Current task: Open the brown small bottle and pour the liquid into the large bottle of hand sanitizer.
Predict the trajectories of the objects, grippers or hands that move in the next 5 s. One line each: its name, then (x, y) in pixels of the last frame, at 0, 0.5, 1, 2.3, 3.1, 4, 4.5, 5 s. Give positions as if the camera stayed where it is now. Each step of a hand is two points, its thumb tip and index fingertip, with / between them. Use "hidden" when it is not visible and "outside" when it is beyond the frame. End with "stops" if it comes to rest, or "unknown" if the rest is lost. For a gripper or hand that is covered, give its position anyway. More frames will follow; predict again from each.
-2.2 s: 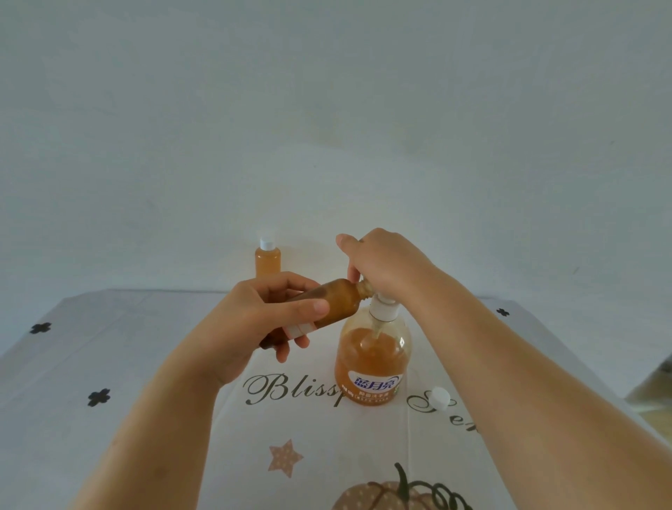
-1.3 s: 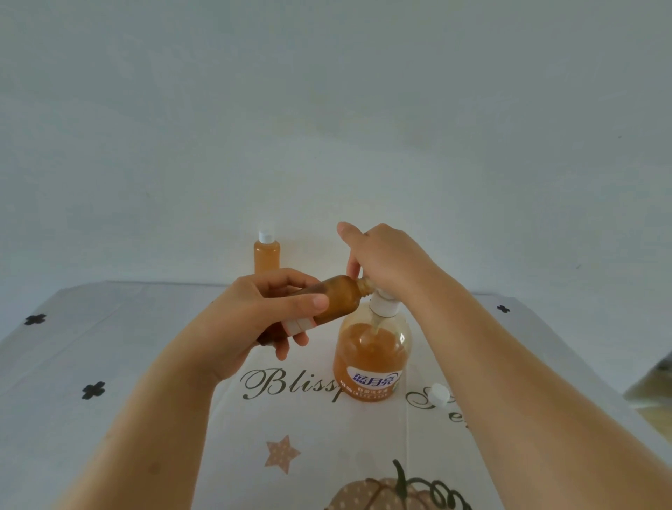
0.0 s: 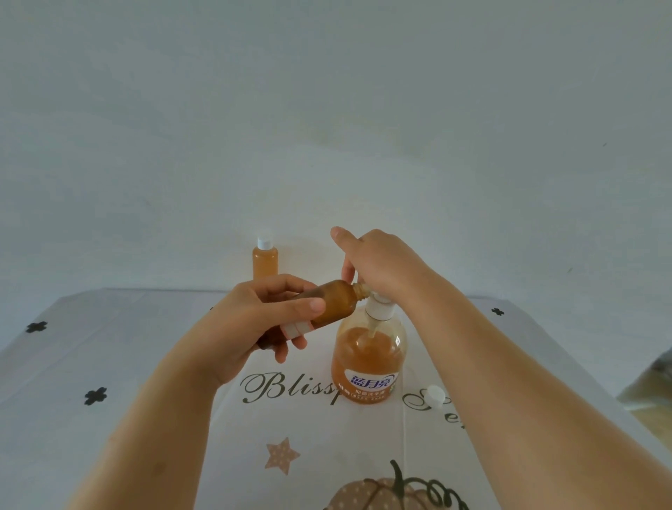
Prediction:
left hand: (325, 312)/(329, 303) (323, 305)/(327, 298) (327, 314)/(327, 301) (320, 328)/(325, 297) (327, 335)/(328, 297) (327, 327)/(331, 292) (324, 335)/(326, 295) (322, 322)/(326, 287)
right hand: (336, 225)/(344, 280) (338, 219)/(345, 271) (338, 230)/(343, 279) (331, 244)/(339, 283) (328, 239)/(340, 279) (340, 226)/(350, 265) (338, 232)/(349, 271) (334, 218)/(352, 258)

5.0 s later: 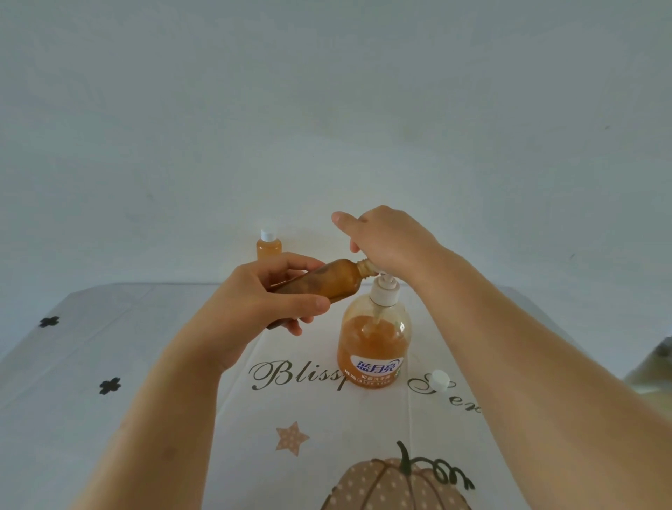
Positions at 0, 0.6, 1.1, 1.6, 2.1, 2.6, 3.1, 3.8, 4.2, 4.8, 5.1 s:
left hand: (327, 309)/(330, 275) (328, 315)/(331, 282) (326, 313)/(332, 277) (331, 314)/(334, 275) (335, 320)/(336, 277) (339, 321)/(336, 276) (329, 314)/(328, 275) stops
right hand: (336, 208)/(355, 247) (340, 228)/(347, 268) (344, 224)/(354, 254) (346, 232)/(347, 262) (348, 237)/(348, 265) (353, 219)/(355, 248) (350, 229)/(354, 256) (354, 235)/(357, 261) (356, 217)/(360, 257) (355, 233)/(356, 263) (355, 215)/(359, 255)

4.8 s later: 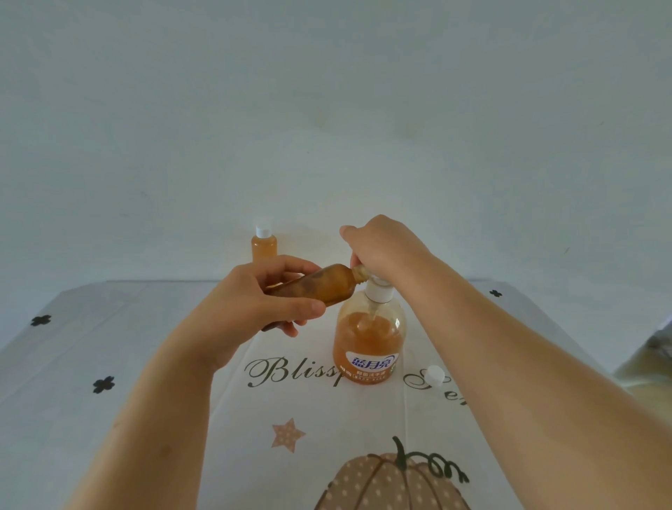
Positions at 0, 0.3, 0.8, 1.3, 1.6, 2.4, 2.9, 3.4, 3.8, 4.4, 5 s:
right hand: (351, 229)/(353, 259) (351, 211)/(355, 251) (353, 220)/(356, 254) (351, 217)/(354, 251) (351, 216)/(356, 254) (354, 217)/(357, 253) (356, 214)/(357, 250) (356, 224)/(355, 255) (354, 218)/(358, 249) (353, 230)/(354, 258) (349, 222)/(354, 252)

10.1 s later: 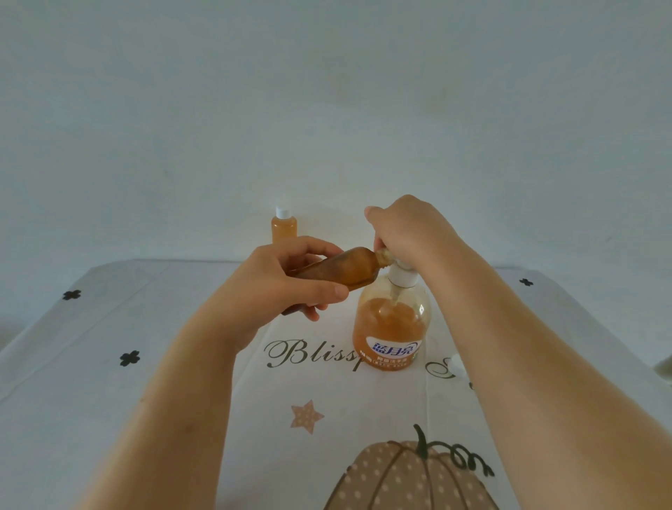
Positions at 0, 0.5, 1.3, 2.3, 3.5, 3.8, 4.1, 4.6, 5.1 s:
left hand: (344, 296)/(349, 262) (349, 294)/(352, 260) (346, 299)/(349, 264) (345, 300)/(350, 264) (354, 312)/(355, 269) (357, 306)/(356, 268) (348, 292)/(358, 262) (353, 297)/(361, 257) (350, 290)/(360, 255)
right hand: (378, 213)/(377, 241) (376, 207)/(377, 234) (360, 209)/(370, 244) (375, 213)/(375, 243) (367, 214)/(372, 245) (366, 215)/(371, 244) (368, 191)/(377, 236) (383, 215)/(375, 241) (386, 203)/(381, 228)

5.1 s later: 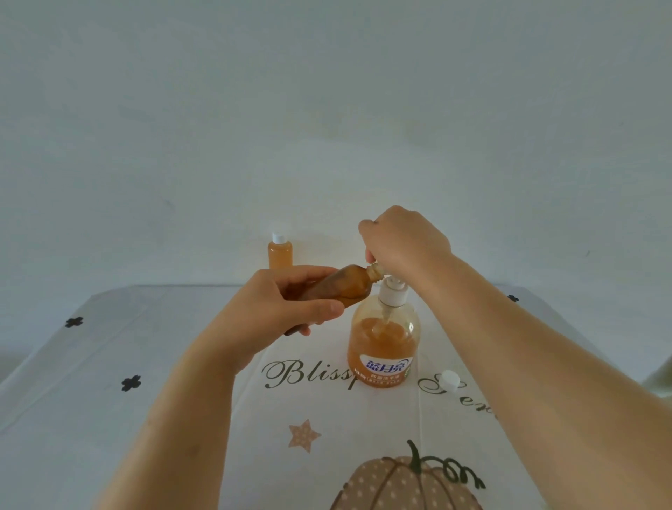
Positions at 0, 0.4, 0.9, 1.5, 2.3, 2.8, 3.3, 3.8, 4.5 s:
right hand: (375, 227)/(371, 250) (374, 233)/(371, 257) (373, 244)/(368, 266) (374, 239)/(368, 259) (368, 237)/(366, 258) (365, 231)/(364, 258) (366, 241)/(364, 263) (366, 232)/(365, 257) (370, 233)/(369, 256)

